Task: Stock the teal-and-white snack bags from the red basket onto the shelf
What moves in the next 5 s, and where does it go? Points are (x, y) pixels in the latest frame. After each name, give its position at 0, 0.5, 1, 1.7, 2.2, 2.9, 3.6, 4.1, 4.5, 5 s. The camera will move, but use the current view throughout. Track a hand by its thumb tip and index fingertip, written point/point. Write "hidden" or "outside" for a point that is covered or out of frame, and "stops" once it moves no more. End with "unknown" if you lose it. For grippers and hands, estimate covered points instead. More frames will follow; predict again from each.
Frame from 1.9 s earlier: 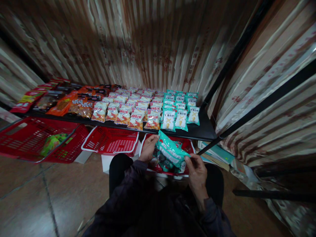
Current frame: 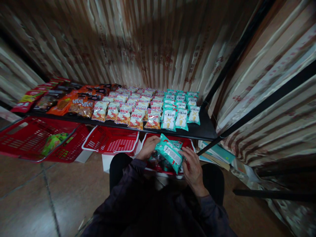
teal-and-white snack bag: (170, 153) (168, 153) (170, 155) (174, 151) (179, 149) (183, 144) (183, 137) (182, 125) (183, 122) (184, 121)
left hand: (162, 139)/(160, 143) (157, 153)/(158, 146) unknown
right hand: (185, 161)/(179, 152) (181, 165)/(174, 152) (176, 164)/(177, 152) (181, 156)/(179, 154) (185, 155)/(183, 152) (186, 153)/(184, 149) (189, 144)/(188, 141) (187, 130)/(186, 128) (187, 126)/(186, 122) (186, 126)/(187, 122)

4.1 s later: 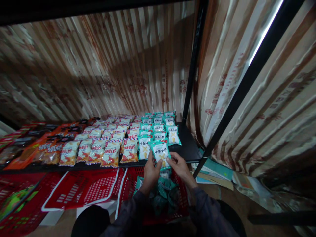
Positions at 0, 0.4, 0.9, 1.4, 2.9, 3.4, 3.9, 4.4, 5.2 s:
teal-and-white snack bag: (161, 153) (163, 149) (164, 147) (164, 146) (163, 144) stops
left hand: (161, 160)/(152, 150) (162, 154)/(154, 145) (164, 153)/(155, 142) (165, 155)/(157, 145) (163, 151)/(156, 143) (163, 157)/(160, 145) (164, 158)/(162, 146) (154, 158)/(152, 147) (153, 154)/(146, 145)
right hand: (166, 160)/(167, 155) (167, 153)/(167, 148) (167, 153)/(168, 147) (167, 152)/(168, 148) (164, 147)/(168, 140) (164, 146)/(168, 140) (163, 146)/(167, 140) (163, 146)/(169, 137) (162, 147)/(167, 137)

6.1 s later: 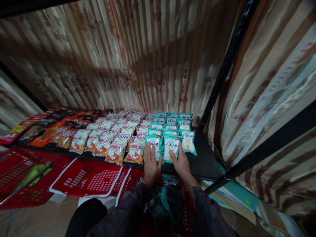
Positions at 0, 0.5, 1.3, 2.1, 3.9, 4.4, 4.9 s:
teal-and-white snack bag: (172, 149) (172, 149) (171, 149) (170, 150) (169, 154) stops
teal-and-white snack bag: hidden hidden hidden hidden hidden (154, 210) (155, 199)
right hand: (171, 151)/(178, 141) (170, 152)/(181, 141) (172, 152)/(178, 141) (171, 154)/(178, 141) (157, 205)/(151, 193) (155, 212)/(154, 202) (155, 186)/(157, 184)

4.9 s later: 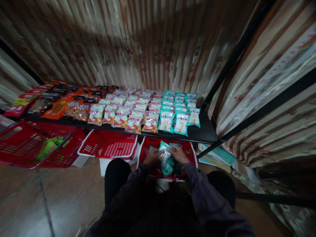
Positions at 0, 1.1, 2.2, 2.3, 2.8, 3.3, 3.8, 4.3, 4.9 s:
teal-and-white snack bag: (166, 157) (174, 157) (168, 148) (168, 148) (168, 146) (172, 143) (175, 151) (183, 147) (184, 145)
left hand: (163, 151)/(161, 154) (171, 144)/(170, 145) (161, 134)/(159, 137) (160, 133)/(158, 136) (157, 132)/(156, 134) (158, 129)/(158, 135) (169, 134)/(167, 139) (174, 146)/(172, 146) (169, 152)/(169, 151)
right hand: (167, 148)/(167, 148) (177, 141)/(177, 142) (180, 153)/(177, 148) (181, 154)/(178, 150) (183, 153)/(183, 152) (184, 155)/(182, 156) (183, 150)/(182, 145) (188, 141)/(187, 141) (189, 139)/(189, 140)

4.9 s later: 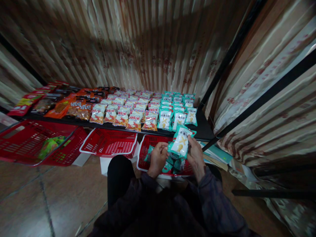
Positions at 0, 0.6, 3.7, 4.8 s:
teal-and-white snack bag: (182, 141) (178, 140) (167, 142) (167, 147)
left hand: (168, 148)/(168, 147) (172, 145)/(170, 136) (159, 137)/(157, 134) (157, 132)/(156, 134)
right hand: (187, 136)/(186, 136) (182, 135)/(181, 135) (177, 149)/(179, 151) (184, 152)/(183, 156)

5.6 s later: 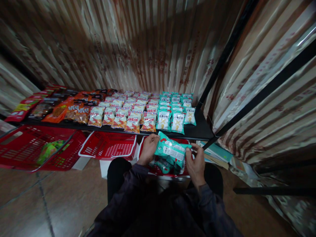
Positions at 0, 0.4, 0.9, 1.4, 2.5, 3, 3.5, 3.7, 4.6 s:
teal-and-white snack bag: (171, 151) (167, 152) (166, 154) (174, 152) (195, 128) (192, 118) stops
left hand: (161, 136)/(160, 140) (160, 138)/(158, 142) (157, 142)/(156, 144) (165, 139)/(163, 143) (193, 133)/(189, 122) (193, 125)/(187, 115) (195, 125)/(186, 117) (196, 126)/(187, 117) (192, 129)/(187, 118)
right hand: (188, 149)/(190, 145) (182, 159)/(172, 151) (172, 167)/(172, 150) (176, 161)/(178, 149) (199, 134)/(199, 130) (196, 125)/(195, 121) (195, 126)/(193, 122) (194, 126)/(193, 122) (196, 121)/(196, 118)

